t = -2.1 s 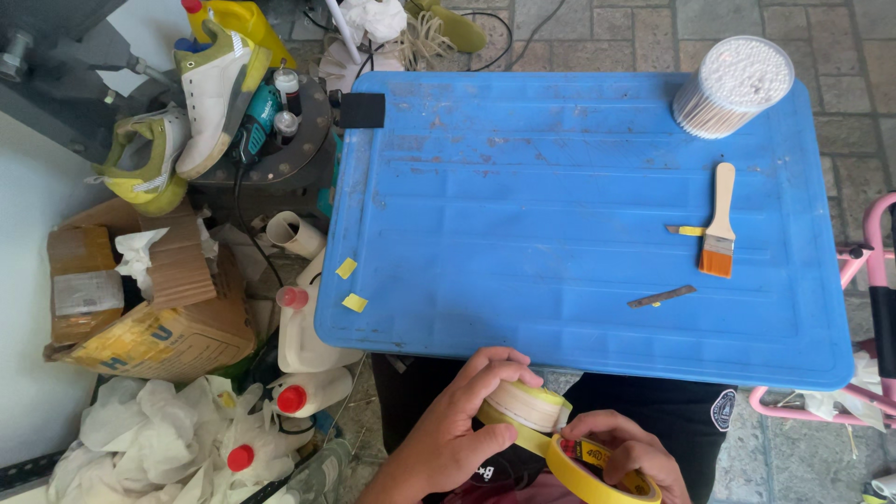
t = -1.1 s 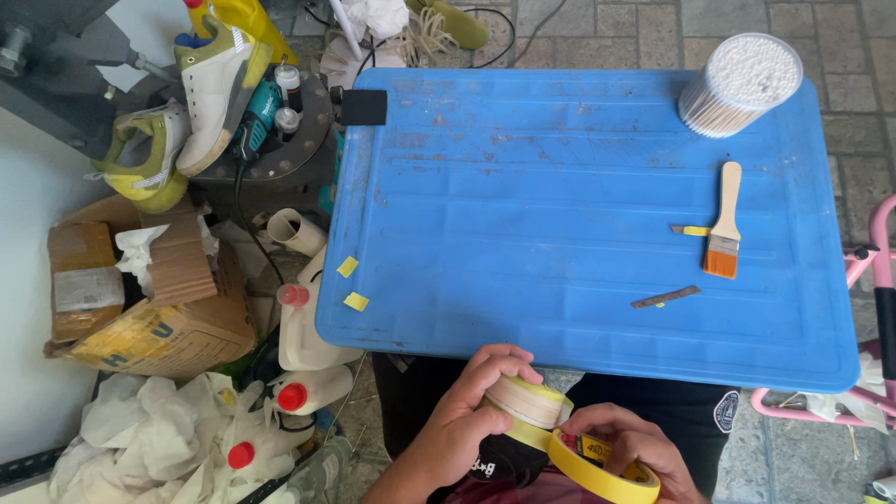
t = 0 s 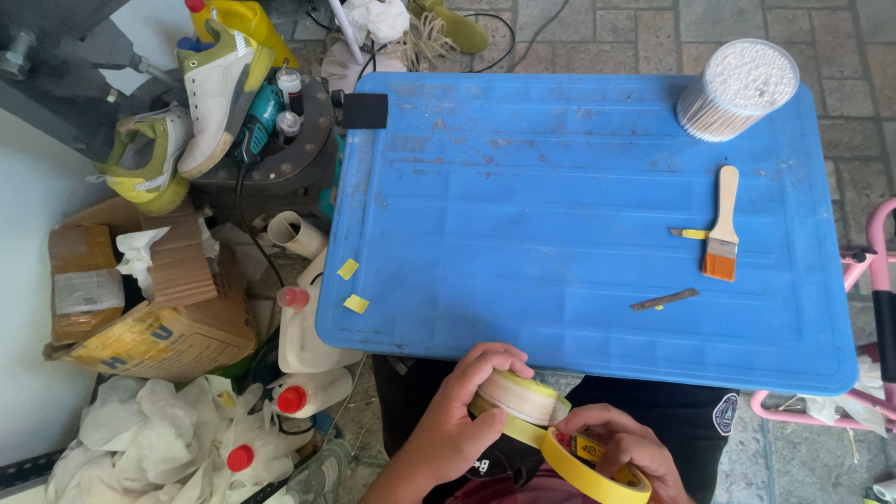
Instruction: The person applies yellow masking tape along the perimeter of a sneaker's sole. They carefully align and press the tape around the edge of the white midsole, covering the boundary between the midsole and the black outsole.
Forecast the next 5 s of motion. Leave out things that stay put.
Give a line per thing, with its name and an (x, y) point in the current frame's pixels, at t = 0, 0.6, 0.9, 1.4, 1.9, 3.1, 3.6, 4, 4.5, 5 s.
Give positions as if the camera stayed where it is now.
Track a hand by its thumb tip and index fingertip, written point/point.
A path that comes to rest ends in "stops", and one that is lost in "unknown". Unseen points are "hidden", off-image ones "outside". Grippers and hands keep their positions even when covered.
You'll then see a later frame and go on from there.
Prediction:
black sneaker with white midsole: (517, 406) (517, 406) (517, 406) (516, 405) (517, 405) (521, 408) (519, 409) (465, 397) (490, 245) (527, 232)
yellow masking tape roll: (595, 466) (590, 467) (589, 466) (589, 462) (587, 460) (583, 455) (578, 452) (533, 458) (523, 291) (586, 277)
left hand: (499, 414)/(522, 378) (505, 418)/(518, 373) (503, 417)/(514, 371) (513, 427)/(512, 366) (506, 426)/(510, 367) (513, 421)/(507, 371) (522, 429)/(509, 368) (456, 418)/(451, 355) (472, 298)/(430, 279) (533, 328)/(484, 292)
right hand: (629, 479)/(606, 481) (599, 486)/(600, 481) (600, 481)/(609, 482) (612, 486)/(610, 479) (636, 490)/(617, 478) (629, 483)/(589, 485) (632, 488)/(599, 473) (557, 482)/(572, 464) (514, 267)/(516, 233) (559, 239)/(562, 238)

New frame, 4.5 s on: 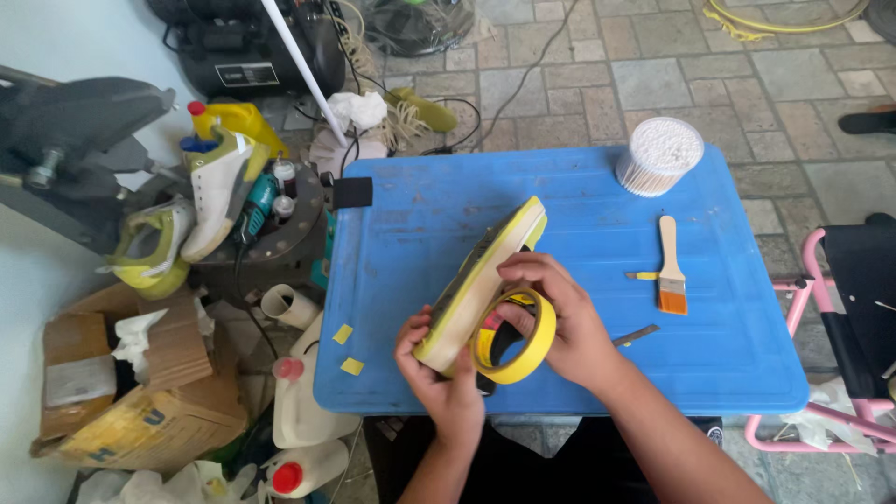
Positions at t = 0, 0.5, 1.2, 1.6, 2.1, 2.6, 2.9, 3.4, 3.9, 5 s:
black sneaker with white midsole: (480, 291) (514, 278) (521, 277) (521, 279) (513, 280) (520, 279) (519, 283) (525, 284) (528, 279) (533, 283)
yellow masking tape roll: (514, 335) (570, 319) (574, 321) (578, 324) (564, 336) (577, 312) (554, 321) (559, 339) (573, 324) (598, 316)
left hand: (465, 342)/(424, 325) (524, 368)/(476, 335) (526, 376)/(483, 346) (518, 378)/(481, 344) (516, 368)/(478, 341) (527, 368)/(486, 322) (491, 361)/(479, 301) (470, 328)/(451, 284) (493, 336)/(460, 288) (500, 336)/(469, 290)
right hand: (504, 312)/(505, 280) (544, 285)/(546, 283) (561, 284)/(551, 277) (561, 286)/(551, 284) (553, 295)/(555, 296) (571, 267)/(565, 274) (560, 290)/(564, 266) (539, 314)/(576, 299) (575, 282)/(586, 283) (581, 278)/(593, 276)

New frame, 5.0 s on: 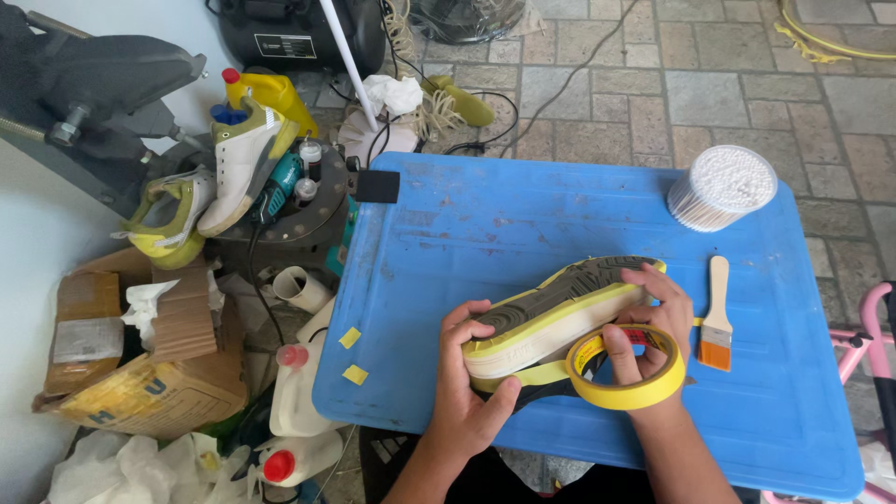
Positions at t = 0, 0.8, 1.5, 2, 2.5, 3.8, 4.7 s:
black sneaker with white midsole: (556, 323) (557, 320) (557, 320) (559, 318) (561, 318) (547, 307) (557, 305)
yellow masking tape roll: (624, 365) (624, 365) (623, 362) (623, 362) (623, 365) (601, 363) (615, 367)
left hand: (518, 378)/(488, 325) (508, 374)/(485, 328) (511, 370)/(482, 327) (519, 369)/(484, 328) (527, 369)/(482, 329) (494, 339)/(463, 293) (511, 342)/(474, 288)
right hand: (608, 324)/(621, 320) (633, 319)/(633, 327) (623, 317)/(629, 324) (627, 316)/(625, 322) (624, 317)/(624, 322) (610, 332)/(618, 330) (628, 332)/(629, 342)

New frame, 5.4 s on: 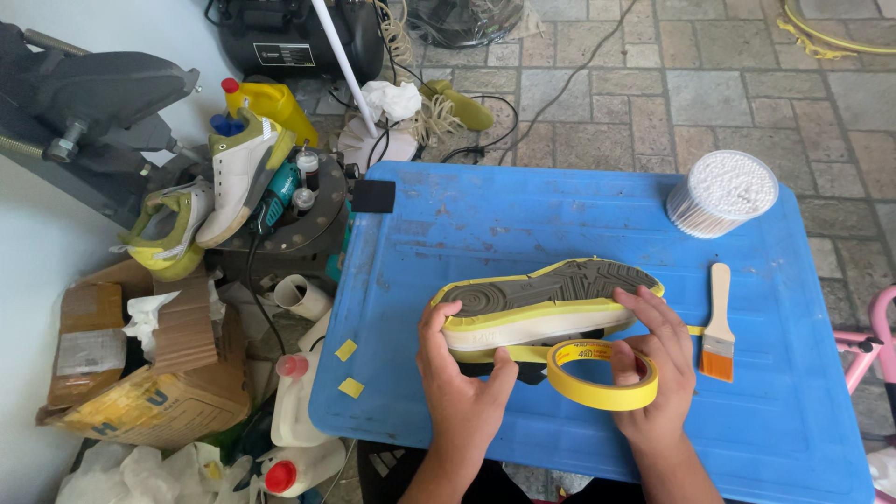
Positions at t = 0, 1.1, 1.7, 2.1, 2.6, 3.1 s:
left hand: (502, 351)/(457, 302) (498, 355)/(448, 295) (512, 361)/(454, 307) (513, 361)/(452, 311) (514, 354)/(439, 299) (512, 351)/(438, 298)

